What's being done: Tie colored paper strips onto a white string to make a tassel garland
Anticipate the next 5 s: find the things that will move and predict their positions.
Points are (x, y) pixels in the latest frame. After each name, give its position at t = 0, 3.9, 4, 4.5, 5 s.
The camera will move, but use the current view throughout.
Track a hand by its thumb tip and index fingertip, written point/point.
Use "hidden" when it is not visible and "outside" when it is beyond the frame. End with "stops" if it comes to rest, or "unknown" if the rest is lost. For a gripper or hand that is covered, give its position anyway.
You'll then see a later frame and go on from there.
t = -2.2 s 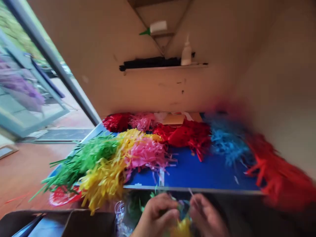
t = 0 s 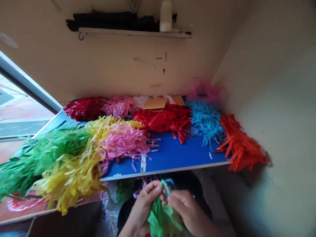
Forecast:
multicolored tassel garland on white string: (163, 216) (180, 208) stops
thin white stick: (167, 190) (206, 185) (198, 189) (175, 160) (183, 160)
orange fringed tissue paper sheet: hidden (190, 167) (182, 170) (169, 151) (163, 146)
right hand: (169, 195)/(168, 213) (195, 166)/(190, 168) (186, 169)/(183, 173) (179, 154)/(174, 143) (182, 160)/(179, 151)

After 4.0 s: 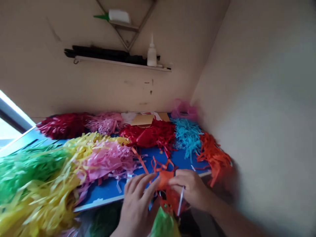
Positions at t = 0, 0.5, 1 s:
thin white stick: (181, 201) (160, 174) (168, 174)
orange fringed tissue paper sheet: (167, 183) (155, 166) (150, 161)
left hand: (154, 193)/(159, 181) (147, 163)/(152, 159) (127, 171)/(133, 165)
right hand: (171, 182)/(168, 186) (164, 168)/(160, 157) (168, 174)/(164, 165)

